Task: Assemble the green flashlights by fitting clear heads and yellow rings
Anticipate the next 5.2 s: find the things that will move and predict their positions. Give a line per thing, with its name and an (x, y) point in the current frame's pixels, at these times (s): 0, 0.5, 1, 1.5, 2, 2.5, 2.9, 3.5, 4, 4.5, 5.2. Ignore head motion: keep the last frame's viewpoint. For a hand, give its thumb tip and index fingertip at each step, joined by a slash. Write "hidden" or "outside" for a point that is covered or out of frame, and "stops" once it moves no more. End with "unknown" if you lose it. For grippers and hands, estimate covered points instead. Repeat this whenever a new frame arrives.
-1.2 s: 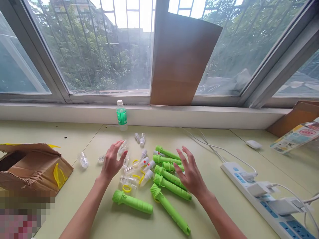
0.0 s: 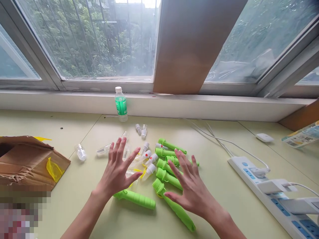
green flashlight body: (174, 205) (174, 198) (173, 188) (172, 188) (172, 192) (167, 196) (166, 195) (165, 191) stops
yellow ring: (159, 193) (159, 193) (164, 189) (163, 194) (157, 181) (148, 173) (147, 171) (140, 165) (144, 172) (145, 174) (147, 173)
green flashlight body: (135, 198) (135, 198) (135, 198) (135, 198) (124, 193) (131, 195) (130, 191) (124, 184) (121, 183) stops
left hand: (139, 170)/(140, 150) (144, 175)/(147, 170) (161, 197)/(161, 194) (159, 199)/(162, 202) (152, 185)/(157, 187) (147, 177)/(150, 174) (146, 176)/(149, 172) (139, 169)/(141, 165) (143, 174)/(147, 166) (147, 176)/(150, 169) (145, 175)/(151, 170)
right hand: (165, 190)/(167, 162) (167, 187)/(165, 162) (172, 176)/(167, 161) (171, 177)/(167, 162) (171, 183)/(168, 175) (162, 199)/(164, 192) (167, 196)/(164, 192) (166, 194)/(161, 183) (167, 194)/(163, 186) stops

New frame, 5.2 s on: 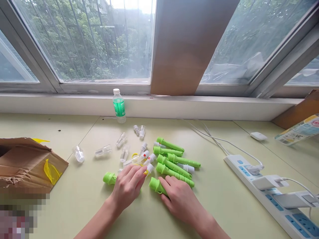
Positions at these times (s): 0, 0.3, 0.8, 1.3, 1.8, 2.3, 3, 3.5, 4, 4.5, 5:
yellow ring: (145, 173) (146, 174) (148, 176) (148, 177) (148, 175) (147, 173) (146, 171) (148, 176) (151, 177) stops
left hand: (143, 174)/(148, 169) (144, 175)/(149, 170) (147, 178)/(151, 172) (146, 179)/(151, 172) (145, 177)/(150, 170) (145, 177)/(149, 169) (144, 176)/(147, 174) (146, 179)/(152, 173) (153, 183)/(152, 175) (155, 185)/(151, 182) (155, 185)/(151, 185)
right hand: (165, 193)/(161, 187) (165, 193)/(161, 187) (165, 193)/(161, 187) (165, 193)/(160, 186) (165, 195)/(159, 182) (165, 194)/(161, 188) (160, 190)/(157, 178) (160, 190)/(157, 177) (161, 189)/(158, 175) stops

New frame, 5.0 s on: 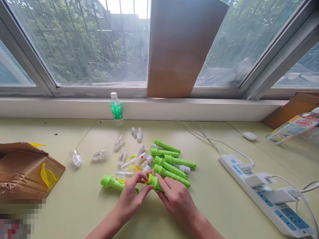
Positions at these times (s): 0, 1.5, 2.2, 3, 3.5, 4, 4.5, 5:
left hand: (152, 186)/(148, 186) (152, 188)/(148, 185) (156, 195)/(147, 183) (148, 184)/(148, 182) (148, 184)/(146, 183) (151, 188)/(148, 182) (151, 189)/(147, 182) (148, 185)/(145, 183)
right hand: (160, 188)/(155, 176) (157, 192)/(155, 177) (156, 192)/(150, 183) (154, 190)/(151, 192) (154, 195)/(155, 199) (154, 193)/(153, 189) (153, 193)/(155, 191) (154, 190)/(151, 192)

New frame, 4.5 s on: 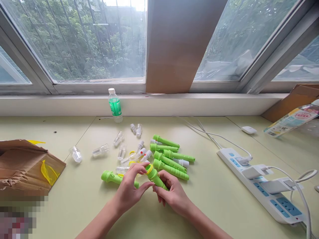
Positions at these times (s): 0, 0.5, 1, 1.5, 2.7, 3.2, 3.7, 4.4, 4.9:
left hand: (150, 182)/(147, 176) (148, 178)/(145, 176) (149, 180)/(146, 175) (147, 177)/(145, 174) (147, 177)/(145, 174) (148, 180)/(146, 175) (146, 177)/(144, 175) stops
right hand: (152, 186)/(154, 185) (153, 183)/(151, 185) (153, 185)/(154, 183) (154, 182)/(151, 181) (154, 183)/(151, 182) (153, 185)/(154, 178) (154, 182)/(150, 180) (154, 184)/(152, 180) (156, 180)/(151, 179)

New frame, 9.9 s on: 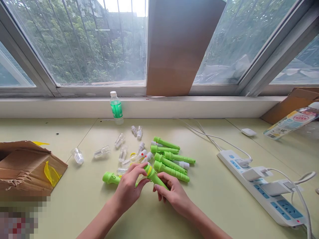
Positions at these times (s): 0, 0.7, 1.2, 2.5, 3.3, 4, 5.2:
right hand: (154, 185)/(153, 184) (154, 185)/(157, 183) (154, 185)/(155, 183) (156, 180)/(154, 184) (158, 180)/(156, 190) (156, 181)/(154, 186) (158, 179)/(158, 191)

